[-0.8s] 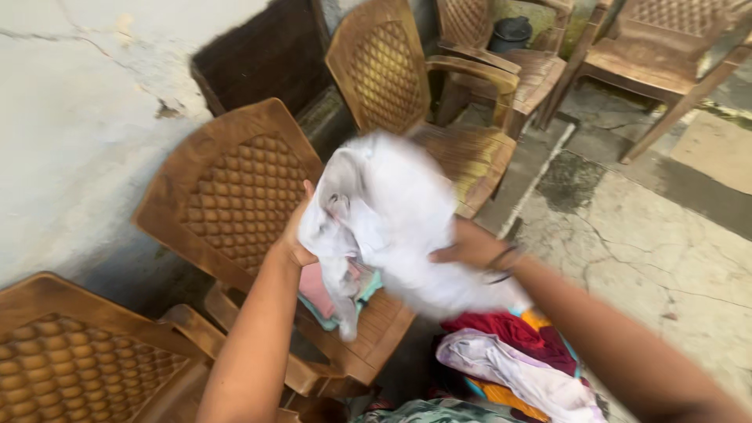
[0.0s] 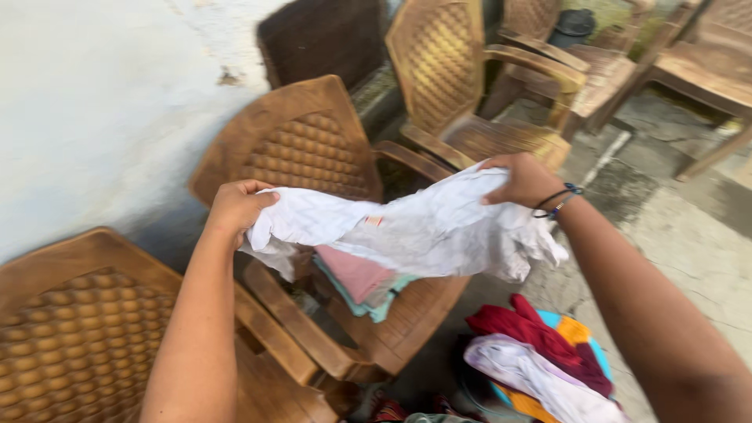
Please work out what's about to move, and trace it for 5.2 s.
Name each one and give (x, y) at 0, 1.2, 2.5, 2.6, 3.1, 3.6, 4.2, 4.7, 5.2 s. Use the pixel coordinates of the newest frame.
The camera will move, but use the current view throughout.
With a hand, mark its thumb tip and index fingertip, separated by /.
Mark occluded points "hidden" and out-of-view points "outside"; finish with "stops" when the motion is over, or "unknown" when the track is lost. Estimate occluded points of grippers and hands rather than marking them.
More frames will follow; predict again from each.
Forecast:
white wrinkled garment: (405, 229) (376, 196) (330, 205) (333, 210) (328, 207) (331, 184) (359, 196) (369, 187) (386, 181)
left hand: (280, 195)/(279, 193) (231, 213)/(211, 195) (178, 229)/(172, 230) (182, 244)/(189, 243) (179, 249)/(187, 251) (183, 204)/(201, 221) (225, 204)/(238, 208) (235, 155)/(244, 158) (284, 137)/(282, 135)
right hand: (485, 202)/(483, 171) (445, 128)/(443, 108) (377, 101)/(374, 92) (373, 103)/(370, 98) (353, 100)/(343, 96) (364, 71)/(352, 67) (407, 73)/(395, 73) (406, 76)/(394, 77) (393, 87)/(369, 80)

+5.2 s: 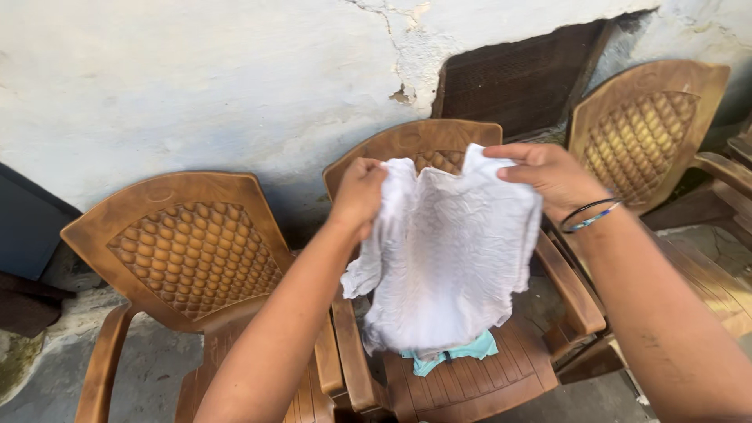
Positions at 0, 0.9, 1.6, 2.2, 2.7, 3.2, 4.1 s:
white wrinkled garment: (449, 253) (451, 277) (427, 216) (433, 240) (482, 278) (604, 345) (633, 376)
left hand: (383, 167)/(384, 163) (461, 191)/(471, 184) (443, 150)/(446, 124) (465, 148)/(465, 122) (525, 165)/(530, 136) (722, 233)/(719, 206) outside/(746, 276)
right hand: (502, 174)/(485, 154) (471, 209)/(465, 160) (449, 231)/(467, 223) (430, 274)/(442, 259) (503, 318)/(516, 327) (564, 411)/(580, 410) (526, 400)/(560, 416)

